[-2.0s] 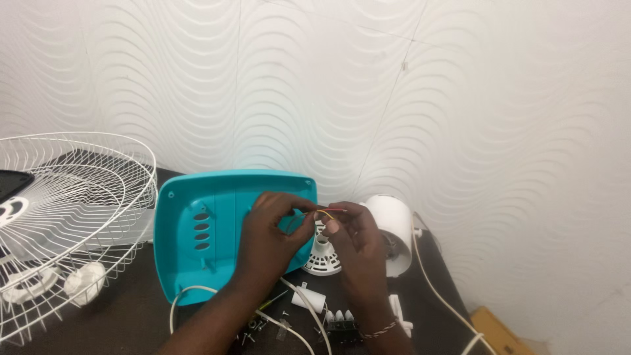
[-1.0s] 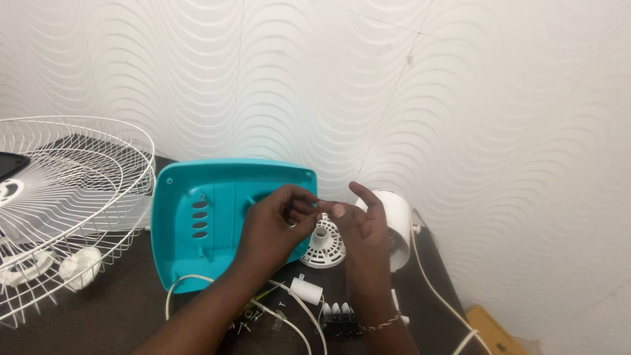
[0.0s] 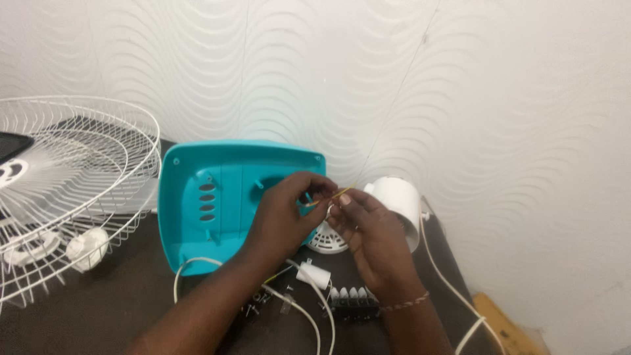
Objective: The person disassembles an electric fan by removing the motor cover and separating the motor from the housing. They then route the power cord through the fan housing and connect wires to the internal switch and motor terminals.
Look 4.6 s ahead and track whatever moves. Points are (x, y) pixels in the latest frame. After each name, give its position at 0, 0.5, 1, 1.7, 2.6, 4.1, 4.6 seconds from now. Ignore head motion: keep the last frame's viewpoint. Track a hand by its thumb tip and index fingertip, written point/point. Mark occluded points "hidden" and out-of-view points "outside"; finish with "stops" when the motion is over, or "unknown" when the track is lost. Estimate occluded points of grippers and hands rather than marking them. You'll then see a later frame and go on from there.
white power cord: (314, 284) (315, 279) (315, 274) (318, 273) (321, 274) stops
left hand: (329, 203)/(329, 185) (326, 202)/(332, 193) (330, 204)/(323, 174) (322, 200)/(319, 178) (325, 207)/(331, 191) (330, 209)/(347, 191) (333, 207)/(339, 188)
right hand: (346, 198)/(338, 193) (340, 207)/(330, 207) (347, 209)/(335, 203) (337, 200)/(364, 184) (342, 199)/(337, 187) (348, 197)/(342, 188) (352, 195)/(343, 190)

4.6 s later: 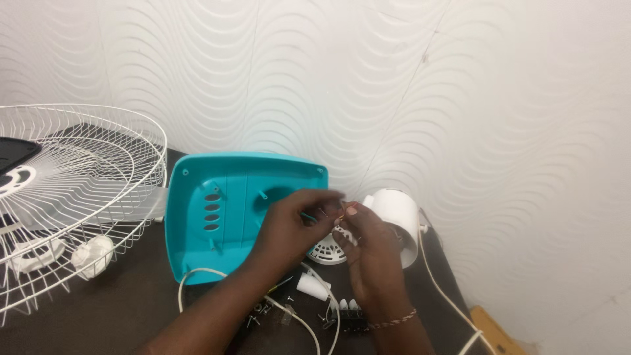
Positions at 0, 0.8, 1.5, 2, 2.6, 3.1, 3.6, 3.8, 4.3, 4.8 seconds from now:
white power cord: (325, 288) (326, 285) (327, 283) (331, 278) (322, 279) (303, 305) (320, 233) (315, 234) (309, 233) (302, 217)
left hand: (336, 221)/(342, 202) (334, 217)/(334, 194) (323, 204)/(316, 211) (310, 190)/(308, 212) (312, 189)/(311, 190) (283, 168)/(278, 166) (242, 212)/(204, 169) (206, 232)/(151, 187) (197, 229)/(174, 216) (186, 227)/(166, 218)
right hand: (355, 209)/(345, 204) (345, 215)/(330, 209) (323, 219)/(327, 206) (345, 212)/(347, 203) (311, 229)/(304, 227) (308, 262)/(289, 281) (317, 236)/(318, 234) (314, 245)/(318, 251) (312, 243)/(314, 241) (302, 222)/(310, 219)

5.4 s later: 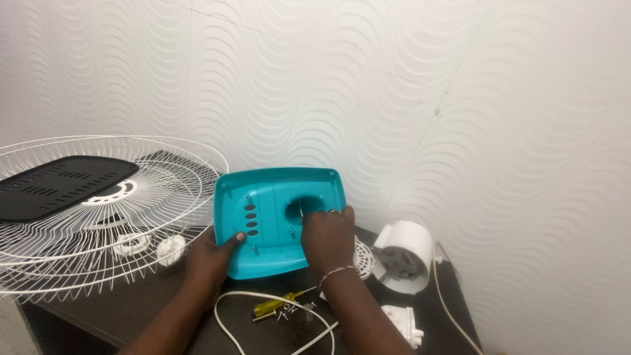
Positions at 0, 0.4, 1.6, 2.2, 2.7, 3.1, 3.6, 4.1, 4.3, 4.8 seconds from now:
teal plastic fan base: (279, 221) (282, 229) (280, 229) (277, 224) (279, 226) (281, 229) (281, 229) (282, 235) (281, 236) (286, 239)
white power cord: (286, 300) (280, 304) (275, 304) (275, 303) (276, 305) (275, 308) (275, 306) (270, 307) (269, 307) (272, 312)
right hand: (304, 218)/(306, 229) (305, 235)/(306, 241) (313, 224)/(312, 231) (295, 226)/(307, 214) (314, 246)/(324, 241) (321, 242)/(319, 236) (317, 236)/(320, 236) (307, 247)/(309, 245) (307, 247)/(307, 248) (304, 242)/(302, 239)

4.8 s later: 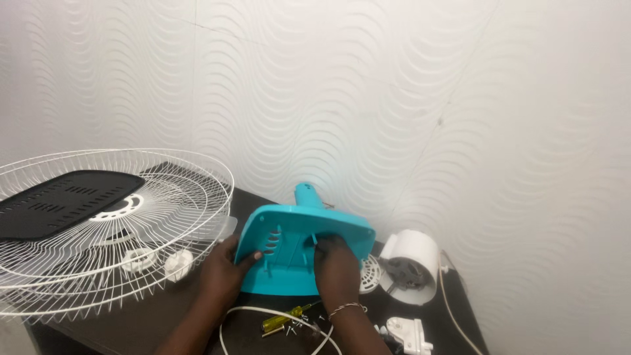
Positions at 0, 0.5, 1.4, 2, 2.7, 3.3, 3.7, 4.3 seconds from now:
teal plastic fan base: (303, 247) (309, 239) (310, 240) (321, 246) (305, 240) (293, 244) (290, 242) (293, 233)
white power cord: (291, 317) (321, 316) (313, 311) (313, 311) (300, 327) (301, 312) (295, 307) (274, 150)
left hand: (261, 255)/(253, 246) (259, 260)/(253, 247) (240, 278)/(249, 259) (302, 194)/(283, 198) (334, 165)/(327, 154) (312, 106)/(315, 111) (276, 106)/(281, 109) (257, 171)/(259, 167)
right hand: (318, 248)/(317, 245) (313, 262)/(310, 241) (365, 231)/(330, 228) (364, 243)/(339, 239) (341, 244)/(311, 243) (333, 248)/(318, 255) (333, 244)/(318, 250) (348, 234)/(330, 236)

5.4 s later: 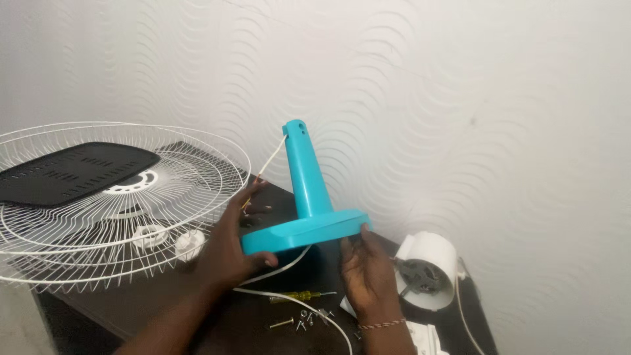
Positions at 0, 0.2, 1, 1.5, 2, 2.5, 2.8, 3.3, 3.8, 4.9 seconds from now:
white cylindrical capacitor: hidden hidden (350, 303) (350, 303) (350, 303) (350, 303) (350, 303) (352, 291) (380, 239) (372, 236)
black switch block with white buttons: hidden hidden (378, 339) (378, 339) (378, 339) (378, 339) (378, 339) (372, 318) (366, 300) (335, 291)
left hand: (277, 259)/(256, 183) (267, 234)/(265, 193) (266, 218)/(255, 200) (269, 224)/(245, 194) (263, 224)/(251, 211) (262, 225)/(252, 214) (262, 223)/(251, 215) (266, 224)/(256, 213) (266, 225)/(256, 210) (267, 230)/(249, 190)
right hand: (367, 226)/(356, 223) (365, 222)/(358, 219) (396, 226)/(398, 215) (398, 232)/(397, 220) (364, 246)/(359, 236) (370, 269)/(374, 262) (382, 261)/(385, 255) (347, 303)/(352, 280) (372, 247)/(384, 233) (376, 243)/(374, 227)

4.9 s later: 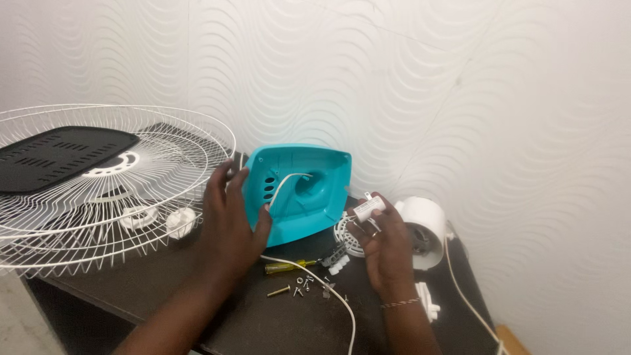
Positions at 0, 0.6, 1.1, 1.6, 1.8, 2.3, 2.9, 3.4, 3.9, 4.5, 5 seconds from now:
white cylindrical capacitor: (369, 208) (378, 202) (379, 205) (360, 210) (345, 213) (341, 214) (351, 208) (347, 196) (325, 208) (332, 204) (323, 208)
black switch block with white buttons: (336, 259) (341, 243) (335, 242) (326, 213) (321, 209) (324, 198) (305, 204) (294, 199) (301, 200) (312, 190) (300, 190)
left hand: (265, 206)/(243, 166) (344, 263)/(340, 224) (329, 261)/(331, 240) (325, 228)/(316, 208) (329, 221)/(317, 204) (330, 202)/(324, 195) (297, 194)/(307, 208) (284, 195)/(295, 190) (290, 196)/(296, 189) (261, 201)/(251, 175) (260, 202)/(229, 164)
right hand: (374, 213)/(370, 198) (386, 205)/(377, 196) (387, 207)/(391, 195) (368, 210)/(364, 206) (354, 210)/(346, 210) (351, 214)/(342, 216) (357, 207)/(352, 201) (332, 191)/(329, 184) (308, 206)/(304, 190) (315, 199)/(313, 184) (305, 199)/(307, 189)

